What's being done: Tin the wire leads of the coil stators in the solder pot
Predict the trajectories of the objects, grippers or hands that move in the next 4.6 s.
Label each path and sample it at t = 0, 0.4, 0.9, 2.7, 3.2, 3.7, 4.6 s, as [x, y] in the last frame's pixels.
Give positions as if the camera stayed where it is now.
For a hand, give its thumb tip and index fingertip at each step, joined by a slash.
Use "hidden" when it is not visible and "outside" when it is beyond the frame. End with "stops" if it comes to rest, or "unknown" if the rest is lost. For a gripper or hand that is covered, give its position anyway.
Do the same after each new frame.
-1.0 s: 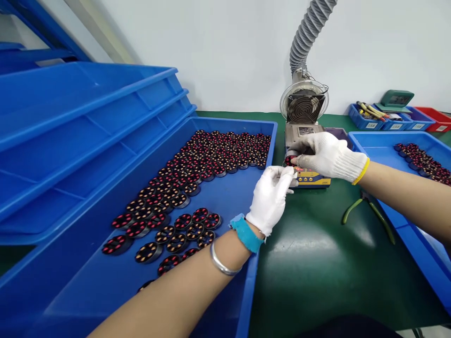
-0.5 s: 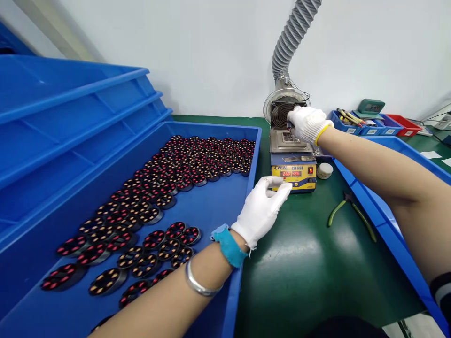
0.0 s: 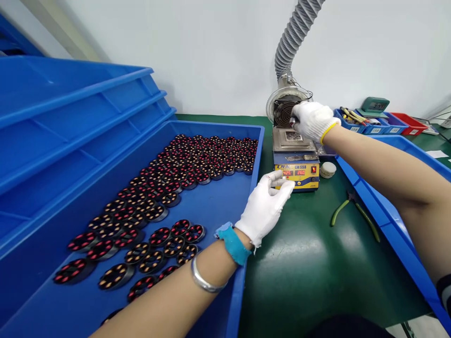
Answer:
black round coil stator: [294, 121] [275, 173] [287, 156] [375, 145] hidden hidden hidden
black round coil stator: [195, 233] [195, 233] [195, 233] hidden hidden hidden [292, 192]
right hand: [295, 125]/[296, 119] [276, 172]/[272, 158] [287, 156]/[282, 153] [374, 148]/[372, 148] [399, 166]/[409, 169] [328, 183]/[324, 171] [296, 209]/[291, 188]

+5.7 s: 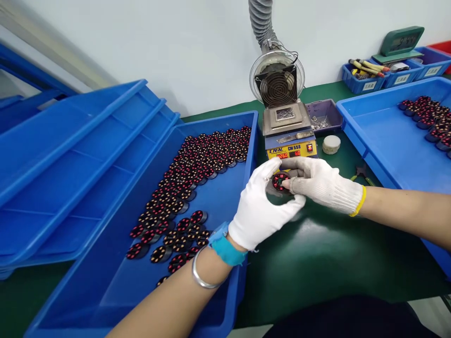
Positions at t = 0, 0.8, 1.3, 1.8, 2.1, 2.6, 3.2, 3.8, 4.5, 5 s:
black round coil stator: [280, 182] [285, 179] [285, 179] [286, 179] [285, 181] [283, 180] [284, 178] [286, 174] [287, 96] [278, 110]
left hand: [293, 196]/[281, 164] [278, 200]/[275, 162] [288, 200]/[280, 186] [296, 213]/[275, 206] [273, 191]/[273, 184] [268, 193]/[255, 200] [283, 183]/[271, 198] [282, 179]/[276, 196] [305, 213]/[297, 219] [305, 219]/[296, 223]
right hand: [282, 184]/[274, 166] [289, 181]/[278, 167] [291, 181]/[278, 166] [291, 182]/[279, 167] [288, 184]/[277, 171] [286, 183]/[278, 169] [287, 182]/[279, 170] [288, 179]/[283, 169] [290, 98]/[289, 90] unknown

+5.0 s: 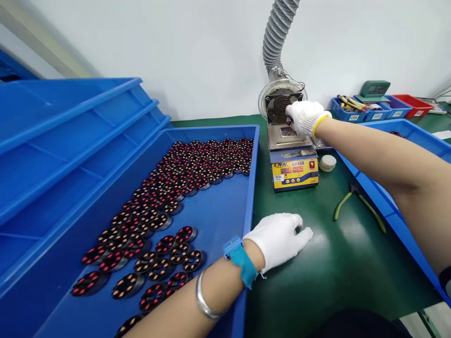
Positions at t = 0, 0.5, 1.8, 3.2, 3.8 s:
black round coil stator: [286, 129] [278, 143] [293, 116] [294, 122] [306, 108]
left hand: [313, 232]/[301, 238] [296, 188]/[289, 182] [294, 187]/[290, 184] [303, 197]/[298, 209] [306, 199]/[300, 210]

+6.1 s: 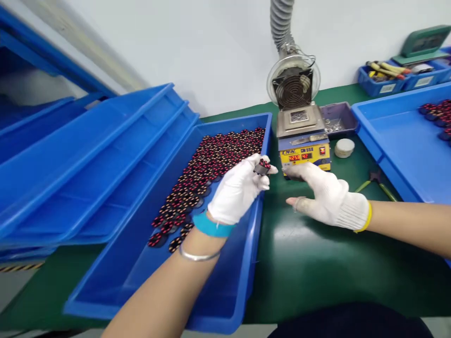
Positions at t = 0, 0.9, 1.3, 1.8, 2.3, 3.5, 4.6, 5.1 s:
black round coil stator: [263, 167] [297, 174] [292, 185] [291, 180] [289, 180] [300, 163] [297, 90] [296, 101]
left hand: [254, 158]/[261, 159] [297, 180]/[287, 167] [303, 195]/[295, 165] [288, 194]/[292, 193] [294, 176]/[287, 191] [270, 175]/[276, 186] [304, 184]/[301, 197] [306, 189]/[301, 204]
right hand: [292, 199]/[284, 174] [296, 167]/[293, 182] [294, 186]/[288, 168] [298, 181]/[293, 161] [297, 178]/[294, 160] [303, 166]/[301, 148] [300, 92]/[303, 83] [300, 103]/[300, 92]

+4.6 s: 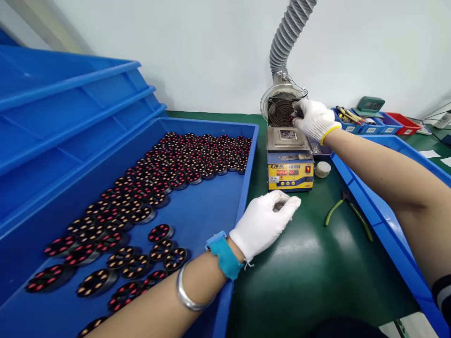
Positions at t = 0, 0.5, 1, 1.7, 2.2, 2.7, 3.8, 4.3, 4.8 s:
black round coil stator: [295, 117] [292, 125] [290, 135] [285, 154] [293, 128] [294, 125] [374, 163] hidden hidden
black round coil stator: [160, 233] [160, 233] [160, 233] [160, 233] [160, 233] [160, 233] [160, 233] [160, 233] [200, 216]
left hand: [301, 199]/[294, 212] [302, 204]/[294, 220] [290, 187]/[283, 180] [283, 182]/[280, 185] [288, 184]/[285, 190] [289, 186]/[286, 192] [297, 189]/[289, 195] [221, 175]/[211, 173] [196, 229]/[187, 221]

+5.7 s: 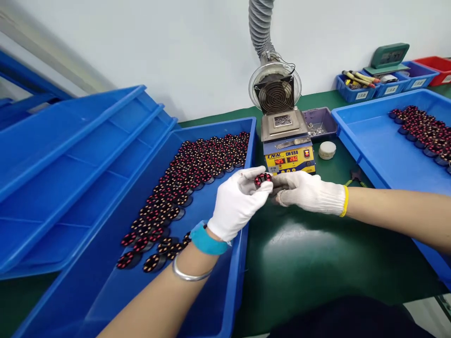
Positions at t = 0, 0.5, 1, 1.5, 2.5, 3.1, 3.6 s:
black round coil stator: [263, 179] [273, 189] [276, 180] [277, 181] [280, 162] [282, 105] [281, 102]
left hand: [272, 183]/[263, 170] [273, 196]/[275, 174] [274, 192]/[270, 200] [268, 179]/[262, 198] [277, 184]/[273, 199] [293, 200]/[281, 217] [294, 201]/[289, 211]
right hand: [276, 202]/[264, 192] [279, 185]/[271, 175] [282, 180]/[273, 164] [279, 181]/[273, 166] [284, 159]/[279, 143] [284, 110]/[282, 101] [282, 107]/[282, 98]

